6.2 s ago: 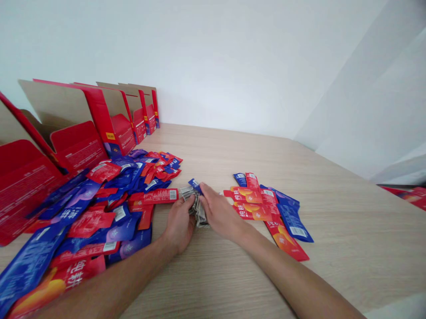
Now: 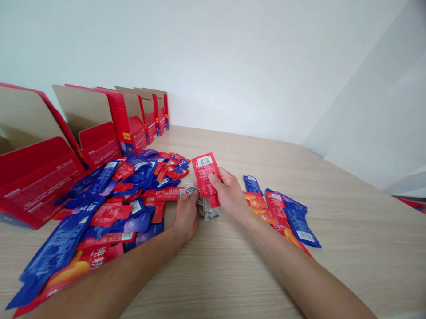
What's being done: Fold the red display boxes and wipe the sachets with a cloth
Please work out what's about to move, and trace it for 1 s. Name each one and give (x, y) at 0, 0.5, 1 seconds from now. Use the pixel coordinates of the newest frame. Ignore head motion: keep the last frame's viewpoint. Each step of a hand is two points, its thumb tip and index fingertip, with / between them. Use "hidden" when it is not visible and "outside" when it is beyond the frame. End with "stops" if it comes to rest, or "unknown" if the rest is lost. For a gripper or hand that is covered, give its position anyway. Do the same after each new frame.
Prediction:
small red sachet: (208, 177) (129, 161) (123, 158)
right hand: (208, 173)/(202, 176) (127, 158)/(129, 159) (202, 173)/(201, 169)

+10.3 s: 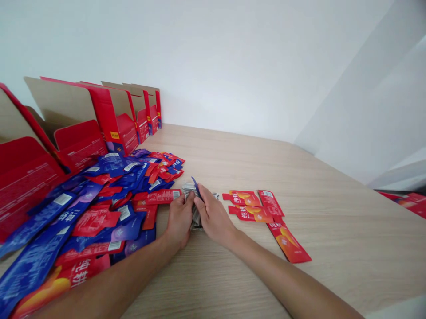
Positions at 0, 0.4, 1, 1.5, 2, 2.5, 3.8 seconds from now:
grey striped cloth: (194, 206) (200, 212) (194, 223) (196, 216) (201, 214) (202, 216) (199, 213)
small blue sachet: (197, 190) (209, 191) (191, 194) (196, 199) (159, 167) hidden hidden
small red sachet: (243, 198) (243, 198) (243, 198) (243, 198) (243, 198) (243, 198) (199, 189)
right hand: (194, 200)/(193, 185) (212, 189)/(211, 170) (189, 208)/(192, 183) (205, 214)/(196, 192) (161, 164)/(158, 161) (158, 173)/(156, 169) (202, 191)/(199, 178)

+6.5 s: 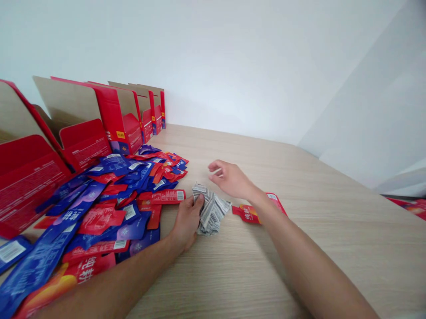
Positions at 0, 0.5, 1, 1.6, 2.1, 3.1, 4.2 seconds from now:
grey striped cloth: (210, 210) (212, 210) (207, 208) (198, 208) (205, 209) (199, 208) hidden
small red sachet: (276, 202) (264, 192) (256, 164) (238, 178) (222, 191) (211, 197) (214, 170)
right hand: (211, 178)/(210, 172) (259, 196)/(261, 190) (247, 167)/(248, 152) (196, 197)/(198, 183) (216, 187)/(213, 171) (206, 206)/(207, 175) (209, 166)/(212, 159)

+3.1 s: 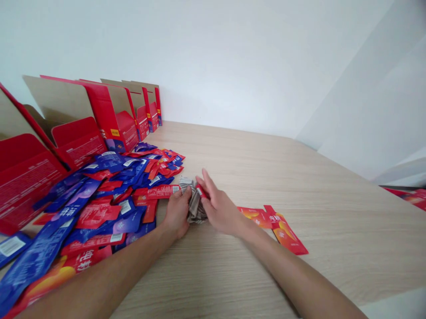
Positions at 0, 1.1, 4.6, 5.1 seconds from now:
grey striped cloth: (194, 202) hidden (199, 205) (204, 212)
small red sachet: (200, 189) (201, 163) hidden hidden
small red sachet: (254, 217) (254, 217) (203, 191) (171, 176)
right hand: (200, 199)/(201, 169) (202, 161)/(205, 154) (206, 206)/(202, 183) (163, 166)/(168, 165)

